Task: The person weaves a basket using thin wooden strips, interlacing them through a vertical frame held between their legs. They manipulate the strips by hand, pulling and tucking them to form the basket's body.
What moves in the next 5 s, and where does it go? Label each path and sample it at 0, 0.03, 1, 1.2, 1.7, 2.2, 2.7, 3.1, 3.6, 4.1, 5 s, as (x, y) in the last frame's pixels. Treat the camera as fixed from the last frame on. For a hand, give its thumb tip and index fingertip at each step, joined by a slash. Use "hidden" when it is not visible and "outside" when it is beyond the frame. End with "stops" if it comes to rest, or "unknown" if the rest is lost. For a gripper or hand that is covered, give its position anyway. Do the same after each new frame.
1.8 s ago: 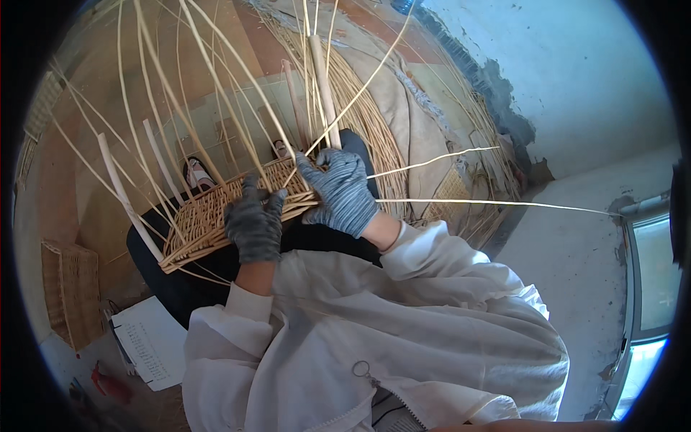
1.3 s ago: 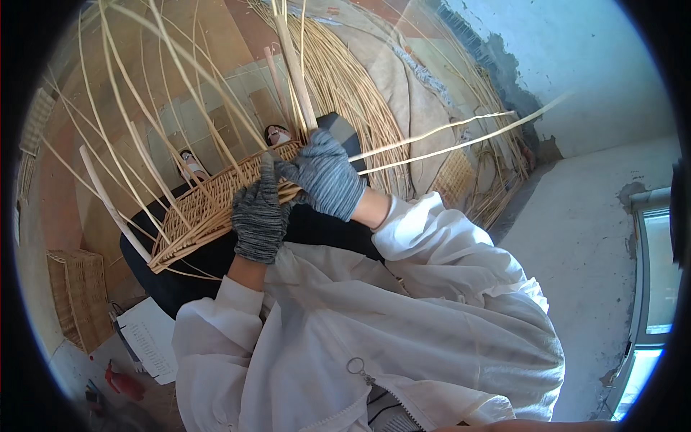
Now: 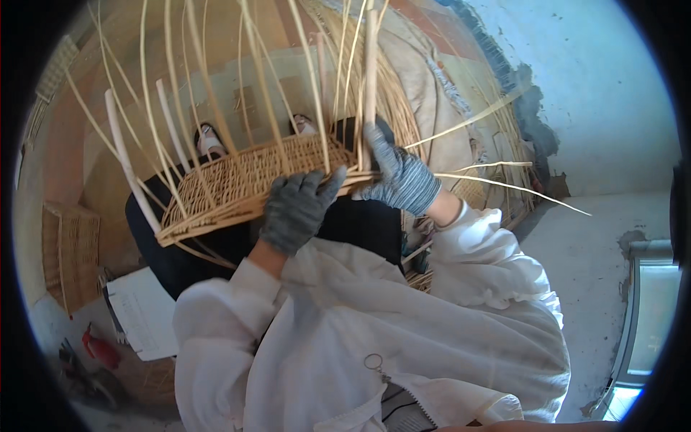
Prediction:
partly woven wicker basket with upright stakes: (250, 176) (248, 176) (285, 93) (305, 112) (274, 133) (282, 174) (282, 177) (282, 178) (288, 167) (291, 172) (312, 165)
left hand: (325, 196)/(338, 167) (324, 196)/(338, 168) (153, 77)/(164, 90) (177, 100)/(186, 110) (110, 148)/(123, 158) (198, 138)/(201, 116) (240, 35)/(235, 48) (228, 241)/(220, 210) (238, 210)/(232, 171) (259, 188)/(258, 155) (346, 48)/(332, 23)
right hand: (358, 187)/(363, 128) (356, 186)/(354, 139) (414, 98)/(413, 68) (410, 131)/(413, 106) (394, 134)/(398, 100) (360, 198)/(365, 168) (358, 206)/(359, 177) (364, 205)/(360, 180) (360, 174)/(359, 145) (353, 173)/(353, 147) (358, 187)/(355, 160)

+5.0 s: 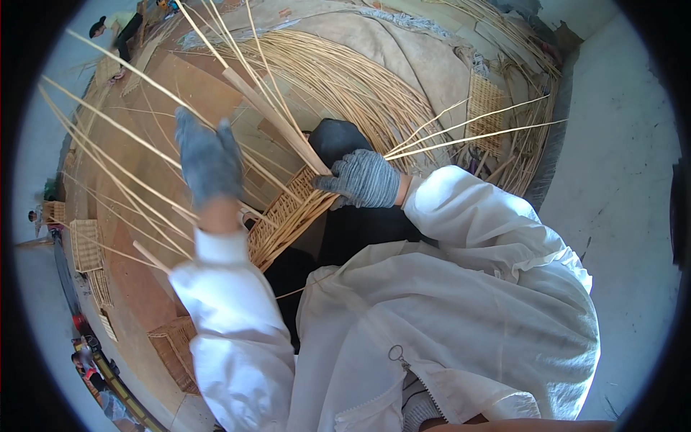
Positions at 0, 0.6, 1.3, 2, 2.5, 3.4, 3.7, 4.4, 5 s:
partly woven wicker basket with upright stakes: (289, 211) (264, 231) (256, 254) (262, 248) (255, 273) (274, 246) (263, 259) stops
left hand: (226, 126)/(204, 118) (340, 195)/(310, 175) (326, 171)/(314, 181) (236, 300)/(249, 286) (241, 286)/(254, 278) (272, 286)/(259, 284) (273, 293)/(259, 288) (273, 321)/(259, 292) (284, 289)/(257, 285)
right hand: (338, 198)/(319, 181) (264, 150)/(270, 141) (347, 209)/(337, 189) (320, 248)/(311, 235) (294, 334)/(273, 331) (231, 294)/(198, 278) (301, 279)/(277, 251) (314, 342)/(294, 337) (297, 246)/(295, 239)

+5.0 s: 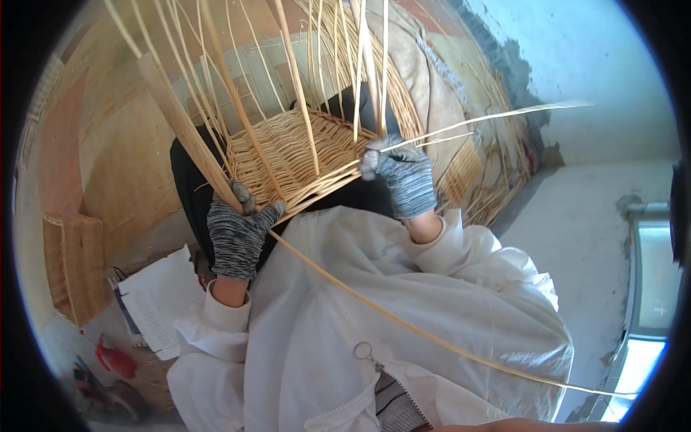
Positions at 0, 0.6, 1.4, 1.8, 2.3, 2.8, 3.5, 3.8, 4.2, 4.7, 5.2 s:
partly woven wicker basket with upright stakes: (297, 153) (290, 153) (299, 151) (288, 148) (297, 152) (291, 150) (325, 146) (281, 138) (310, 142) (291, 154) (311, 67)
left hand: (279, 207)/(248, 187) (264, 196)/(242, 187) (246, 210)/(219, 187) (293, 170)/(284, 161) (293, 178)/(265, 153) (276, 170)/(270, 139) (323, 156)/(309, 116) (345, 155)/(324, 113) (307, 131)/(300, 89) (206, 167)/(198, 162) (194, 35)/(207, 48)
right hand: (355, 158)/(355, 151) (326, 193)/(310, 176) (368, 134)/(371, 132) (321, 113)/(321, 77) (334, 175)/(332, 136) (322, 158)/(330, 138) (373, 92)/(367, 80) (308, 59)/(315, 19) (339, 125)/(341, 116) (344, 136)/(351, 125) (380, 18)/(394, 32)

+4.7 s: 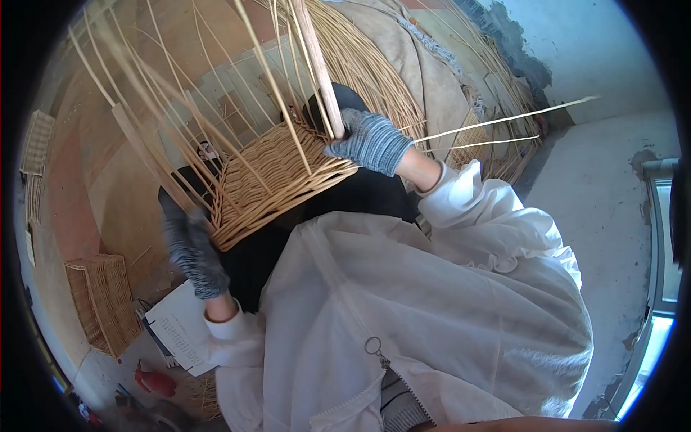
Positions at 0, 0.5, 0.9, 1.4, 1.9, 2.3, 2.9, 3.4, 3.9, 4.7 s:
partly woven wicker basket with upright stakes: (275, 173) (276, 84) (295, 101) (269, 91) (255, 117) (254, 113) (264, 159) (272, 164) (242, 176) (238, 206)
left hand: (197, 200)/(190, 196) (159, 82)/(175, 89) (188, 95)/(207, 102) (144, 97)/(160, 100) (141, 138)/(159, 134) (147, 137)/(162, 131) (177, 197)/(182, 190) (244, 87)/(255, 97) (320, 114)/(311, 122) (278, 187)/(283, 183)
right hand: (326, 145)/(335, 130) (336, 17)/(358, 26) (358, 38)/(379, 49) (347, 21)/(366, 34) (323, 124)/(335, 99) (316, 127)/(329, 103) (325, 172)/(332, 140) (318, 175)/(331, 148) (321, 168)/(334, 142) (350, 226)/(351, 186)

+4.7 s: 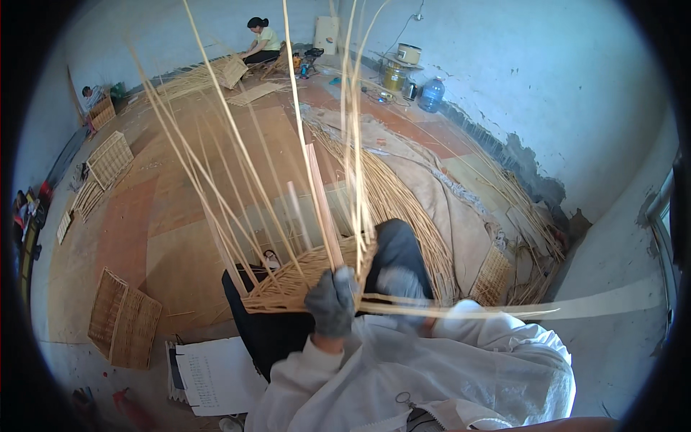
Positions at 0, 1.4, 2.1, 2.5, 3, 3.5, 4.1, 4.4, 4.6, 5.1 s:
partly woven wicker basket with upright stakes: (302, 279) (294, 289) (280, 276) (293, 281) (291, 290) (314, 280) (290, 290) (289, 286) (311, 278) (309, 279)
left hand: (331, 269)/(331, 273) (275, 291)/(277, 288) (276, 292)/(283, 295) (271, 296)/(279, 297) (281, 311)/(276, 305) (275, 302)/(274, 298) (276, 303)/(272, 298) (273, 297)/(273, 296) (273, 302)/(274, 302) (266, 335)/(272, 307)
right hand: (371, 310)/(373, 281) (253, 249)/(255, 256) (276, 319)/(264, 325) (318, 312)/(304, 314) (267, 268)/(257, 248) (339, 287)/(332, 273) (302, 293)/(310, 290) (296, 312)/(310, 299) (302, 321)/(304, 298) (305, 322)/(305, 301)

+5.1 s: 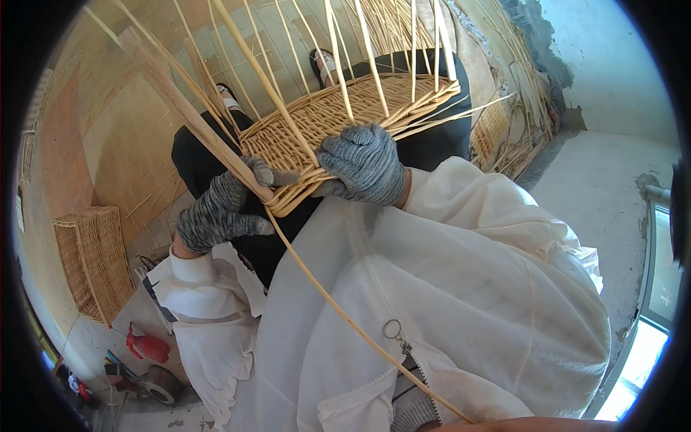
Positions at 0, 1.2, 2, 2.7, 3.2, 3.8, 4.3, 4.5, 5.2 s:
partly woven wicker basket with upright stakes: (329, 121) (341, 123) (337, 117) (349, 103) (350, 107) (351, 105) (363, 111) (335, 111) (340, 110)
left hand: (269, 235)/(269, 181) (265, 175)/(239, 160) (294, 154)/(279, 150) (294, 135)/(279, 128) (329, 134)/(323, 127) (329, 125)/(303, 113) (355, 144)/(314, 102) (317, 153)/(305, 117) (219, 178)/(231, 171)
right hand: (323, 193)/(321, 157) (383, 95)/(392, 87) (382, 101)/(402, 42) (328, 174)/(326, 144) (432, 123)/(416, 118) (305, 14)/outside (402, 135)/(406, 89) (356, 136)/(355, 103) (372, 159)/(370, 130)

